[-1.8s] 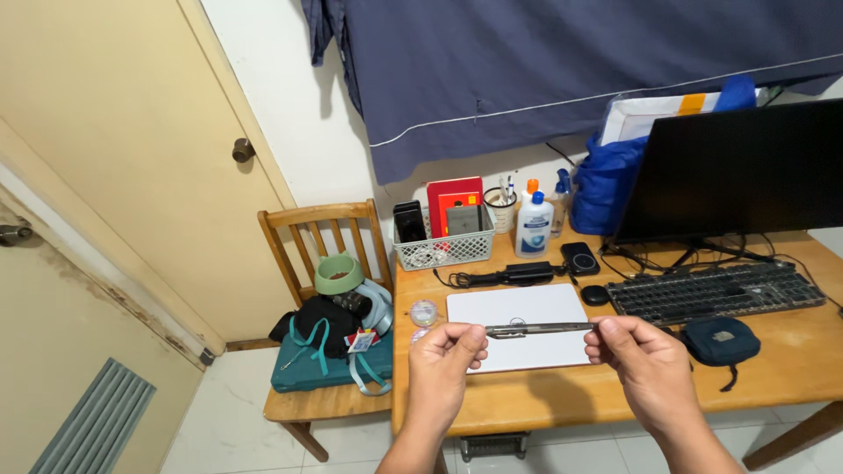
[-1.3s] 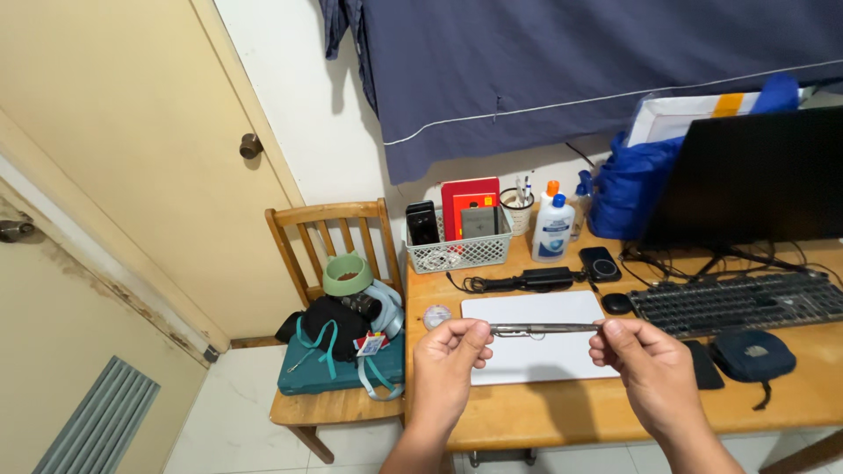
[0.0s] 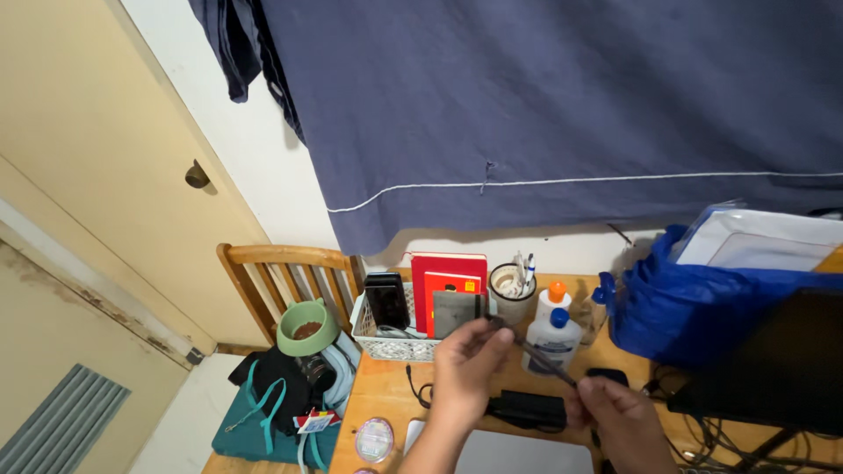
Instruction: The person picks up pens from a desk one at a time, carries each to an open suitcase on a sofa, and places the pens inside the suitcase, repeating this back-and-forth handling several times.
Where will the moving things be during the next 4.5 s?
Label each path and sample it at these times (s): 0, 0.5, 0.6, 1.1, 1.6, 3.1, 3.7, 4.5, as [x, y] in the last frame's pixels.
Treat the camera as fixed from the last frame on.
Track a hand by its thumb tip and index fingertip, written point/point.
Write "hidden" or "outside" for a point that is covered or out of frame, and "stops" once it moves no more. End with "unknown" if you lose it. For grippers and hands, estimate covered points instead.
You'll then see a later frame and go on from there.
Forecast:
dark pen: [537, 355] [525, 282] [526, 266] [516, 271] [509, 282] [531, 252] stops
left hand: [506, 335]/[506, 330] [520, 261]/[514, 270] [526, 243]/[522, 246] [523, 256]/[516, 252] [516, 267]/[510, 264] [457, 349]/[449, 329] [443, 358]/[436, 332] [351, 403]/[359, 368]
right hand: [588, 383]/[573, 397] [558, 357]/[545, 350] [558, 361]/[545, 357] [576, 392]/[564, 389] [578, 389]/[567, 388] [569, 347]/[560, 333] [574, 353]/[574, 328] [493, 416]/[508, 380]

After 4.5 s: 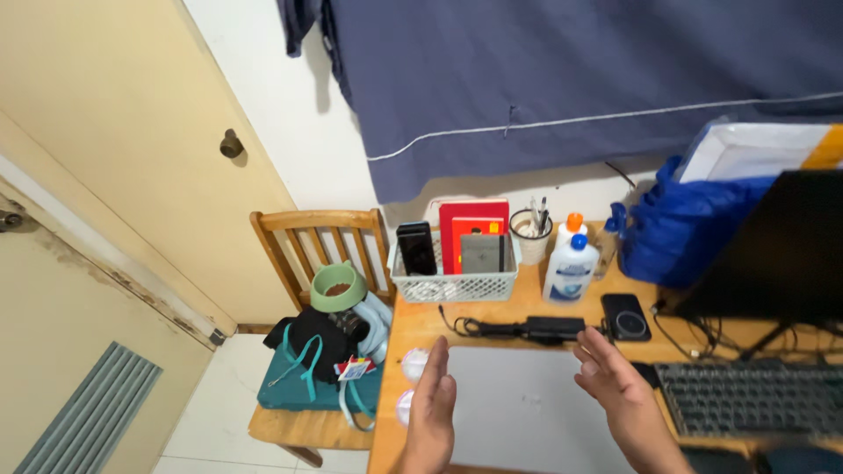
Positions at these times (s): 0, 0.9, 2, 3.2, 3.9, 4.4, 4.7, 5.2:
left hand: [447, 378]/[441, 345] [392, 462]/[406, 418] outside unknown
right hand: [589, 368]/[588, 334] outside/[563, 458] outside unknown

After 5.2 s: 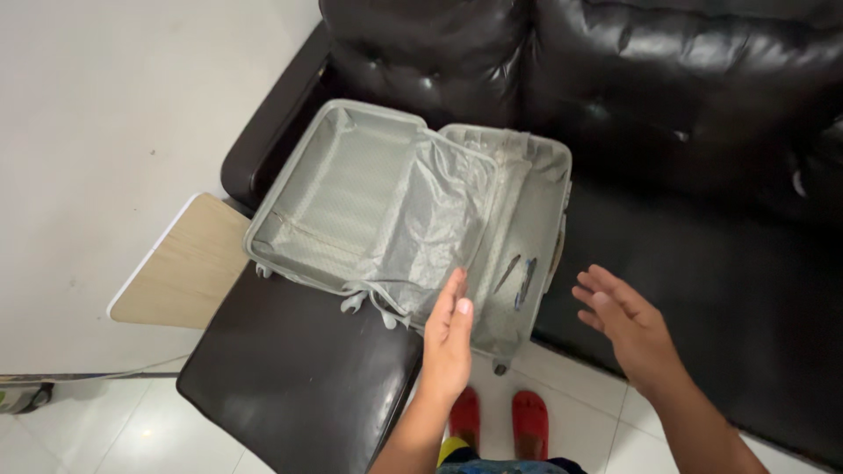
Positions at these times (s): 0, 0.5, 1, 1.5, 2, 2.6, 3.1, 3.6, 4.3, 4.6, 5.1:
dark pen: [507, 273] [507, 273] [507, 273] [512, 265] [498, 272] [502, 258] [510, 219] [486, 240] [390, 340] [362, 468] outside
left hand: [465, 302]/[460, 272] [496, 271]/[485, 254] [497, 285]/[494, 277] [502, 282]/[502, 285] [510, 283]/[507, 286] [468, 253]/[471, 245] [454, 224]/[463, 223] [426, 244]/[430, 235] [326, 372]/[328, 355] outside outside
right hand: [601, 292]/[592, 271] [563, 276]/[559, 264] [523, 300]/[525, 294] [508, 317]/[510, 311] [512, 299]/[522, 291] [541, 271]/[535, 269] [571, 213]/[564, 214] [545, 236]/[533, 238] [443, 307]/[453, 332] [403, 403]/[438, 416] outside

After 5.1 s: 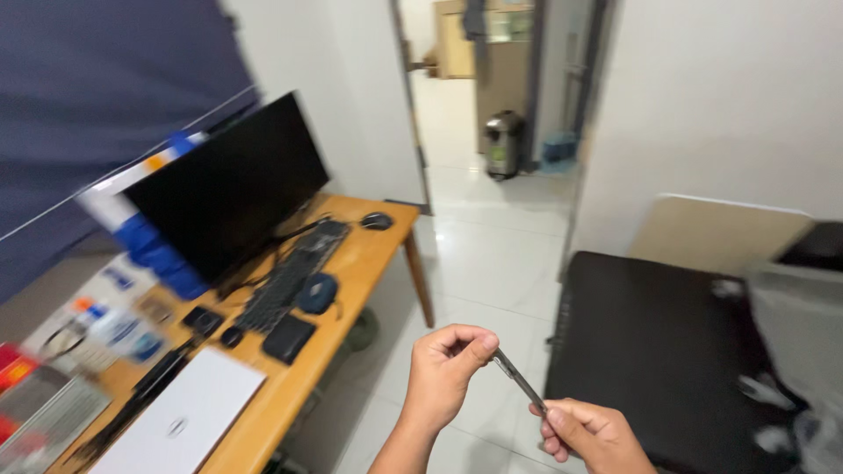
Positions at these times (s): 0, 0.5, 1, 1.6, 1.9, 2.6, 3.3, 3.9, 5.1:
dark pen: [519, 379] [319, 358] [216, 341] [154, 292] [110, 272] outside outside outside outside
left hand: [491, 339]/[492, 341] [283, 347]/[294, 337] [204, 358]/[212, 350] [152, 302]/[162, 296] [112, 281]/[123, 277] outside outside outside outside
right hand: [552, 410]/[536, 414] [356, 399]/[347, 396] [254, 376]/[247, 379] [196, 315]/[190, 325] [151, 297]/[145, 305] [23, 304]/[24, 314] outside outside outside

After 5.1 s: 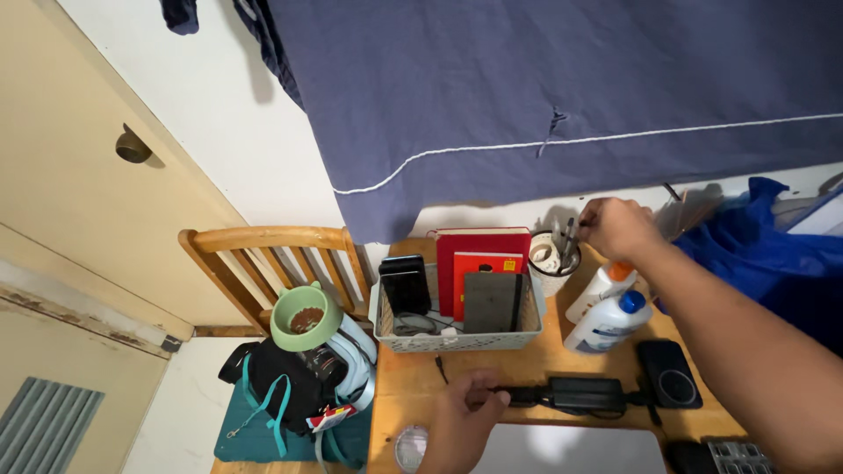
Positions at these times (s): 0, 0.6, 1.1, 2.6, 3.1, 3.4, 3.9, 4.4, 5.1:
left hand: [504, 396]/[496, 375] [501, 391]/[493, 373] [501, 392]/[492, 376] [472, 379]/[467, 349] [462, 402]/[456, 359] [459, 403]/[454, 360] [456, 414]/[449, 369] outside/[441, 420] outside
right hand: [578, 235]/[585, 222] [578, 240]/[583, 232] [578, 245]/[579, 239] [641, 359]/[638, 328] [664, 400]/[650, 373] [664, 397]/[649, 371] [663, 404]/[650, 370] outside/[641, 439] outside

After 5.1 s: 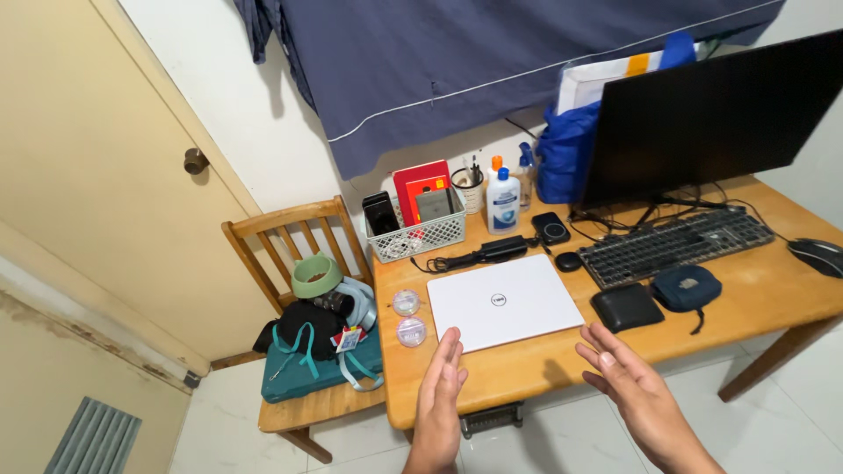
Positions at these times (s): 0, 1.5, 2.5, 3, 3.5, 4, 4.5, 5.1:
left hand: [446, 364]/[452, 334] outside unknown

